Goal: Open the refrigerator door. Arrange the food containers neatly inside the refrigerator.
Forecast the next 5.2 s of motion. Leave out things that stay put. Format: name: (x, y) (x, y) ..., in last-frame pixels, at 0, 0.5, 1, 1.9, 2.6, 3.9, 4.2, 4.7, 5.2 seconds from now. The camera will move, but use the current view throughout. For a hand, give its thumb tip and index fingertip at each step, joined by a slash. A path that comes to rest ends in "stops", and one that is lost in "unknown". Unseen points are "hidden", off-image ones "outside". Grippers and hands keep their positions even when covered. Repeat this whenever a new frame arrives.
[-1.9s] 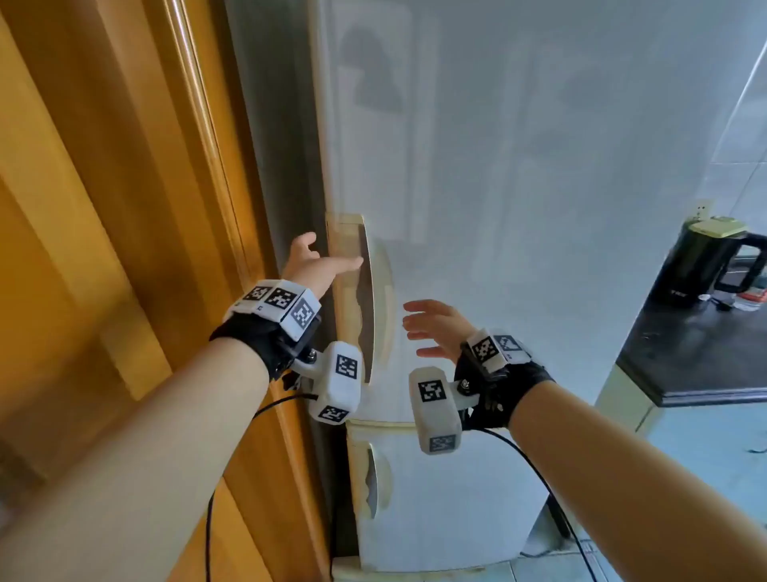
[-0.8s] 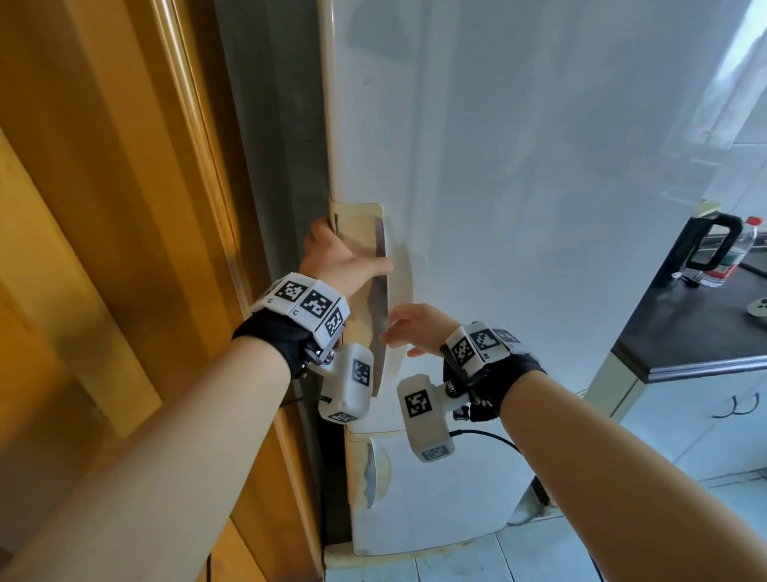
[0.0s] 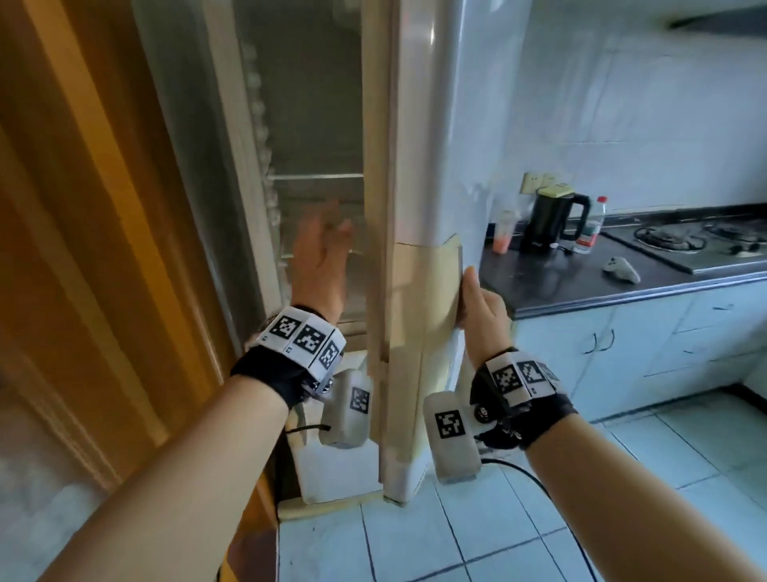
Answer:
white refrigerator door: (434, 228) (613, 216) (490, 163) stops
blue-lidded container with yellow food: hidden (407, 122) (407, 122) (407, 122) (406, 122) (316, 143) (312, 147) stops
left hand: (351, 221)/(355, 204) (653, 277)/(635, 237) (695, 285)/(729, 236) (372, 138)/(379, 126) (399, 121)/(398, 99) (293, 125)/(292, 141) (287, 139)/(285, 145) (358, 108)/(357, 100) (368, 125)/(367, 137)
right hand: (464, 266)/(467, 311) outside/(748, 307) (714, 345)/(694, 335) (416, 150)/(414, 140) (427, 130)/(423, 139) (321, 143)/(327, 135) (319, 145)/(323, 141) (367, 110)/(367, 102) (402, 139)/(415, 139)

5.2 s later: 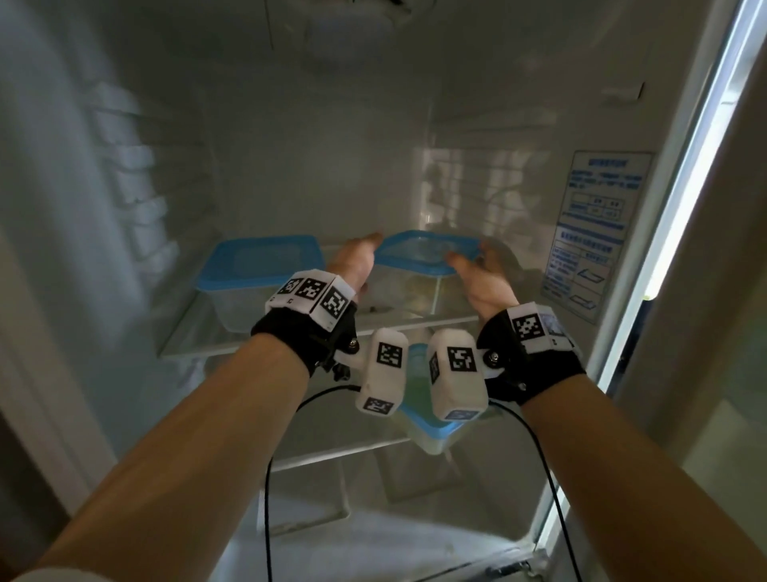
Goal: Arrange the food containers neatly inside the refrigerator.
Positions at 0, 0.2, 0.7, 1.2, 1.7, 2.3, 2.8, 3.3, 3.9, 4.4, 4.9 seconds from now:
blue-lidded container with yellow food: (258, 280) (258, 280) (258, 280) (258, 280) (258, 280) (258, 280) (258, 280) (258, 280) (263, 285) (265, 280) (312, 347)
blue-lidded container with green bits: (422, 269) (412, 269) (408, 265) (411, 287) (364, 452) (277, 403) (276, 397) (257, 404) (255, 463) stops
left hand: (382, 231)/(379, 247) (374, 239)/(370, 254) (396, 255)/(377, 263) (388, 277)/(384, 280) (289, 392)/(288, 433) (254, 407)/(256, 400) (262, 406)/(266, 366) (282, 410)/(285, 390) (215, 289)/(203, 262) (217, 263)/(220, 271) (189, 340)/(169, 306)
right hand: (448, 254)/(466, 247) (461, 255)/(452, 261) (453, 245)/(443, 264) (464, 246)/(447, 263) (444, 395)/(426, 392) (320, 388)/(310, 396) (305, 404)/(303, 394) (290, 412)/(295, 398) (319, 299)/(319, 283) (298, 255)/(290, 282) (390, 312)/(363, 309)

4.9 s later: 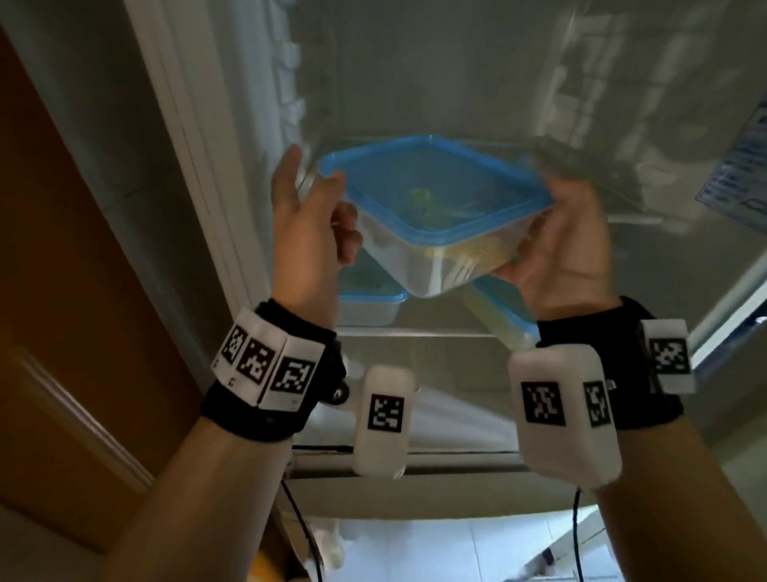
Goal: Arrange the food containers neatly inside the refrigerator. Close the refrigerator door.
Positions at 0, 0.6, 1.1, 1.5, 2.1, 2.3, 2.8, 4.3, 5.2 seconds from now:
blue-lidded container with yellow food: (434, 214) (429, 302) (397, 258) (379, 243) (367, 243) (370, 242) (372, 246) (370, 243) (364, 254)
shallow blue-lidded container with pale green food: (503, 312) (503, 312) (503, 312) (503, 312) (503, 312) (503, 312) (503, 312) (452, 277) (456, 292)
left hand: (336, 176)/(315, 145) (344, 265)/(347, 284) (367, 253)/(362, 227) (368, 237)/(365, 224) (389, 256)/(380, 233) (392, 257)/(383, 235) (486, 285)/(501, 277) (401, 255)/(400, 246) (570, 471)/(612, 474)
right hand: (531, 178)/(498, 175) (497, 266)/(476, 270) (447, 248)/(434, 253) (411, 239)/(407, 240) (410, 246)/(405, 241) (413, 246)/(409, 247) (573, 274)/(572, 256) (484, 295)/(480, 274) (720, 501)/(719, 478)

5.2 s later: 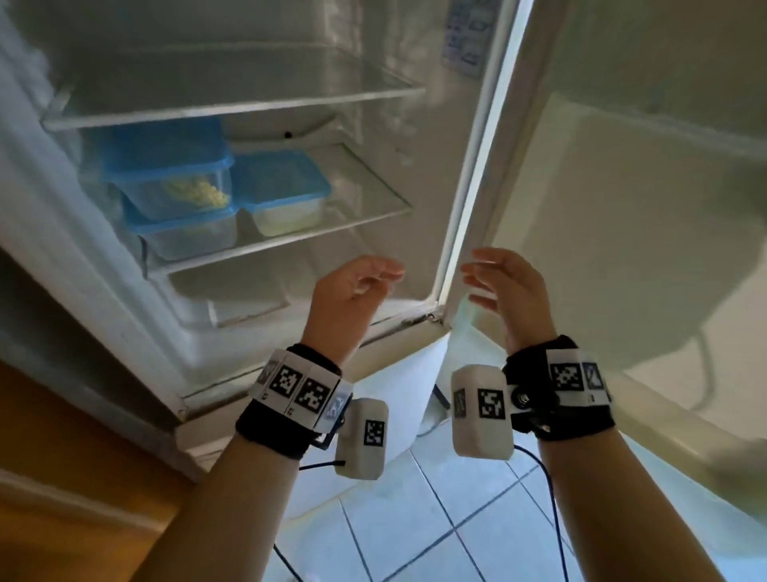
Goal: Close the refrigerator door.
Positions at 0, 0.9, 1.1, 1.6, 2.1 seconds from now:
white refrigerator door: (635, 240) (635, 240) (675, 216) (406, 266) (304, 150)
left hand: (385, 284)/(403, 269) outside outside outside outside
right hand: (473, 266)/(469, 251) outside outside outside (332, 326)/(336, 239)

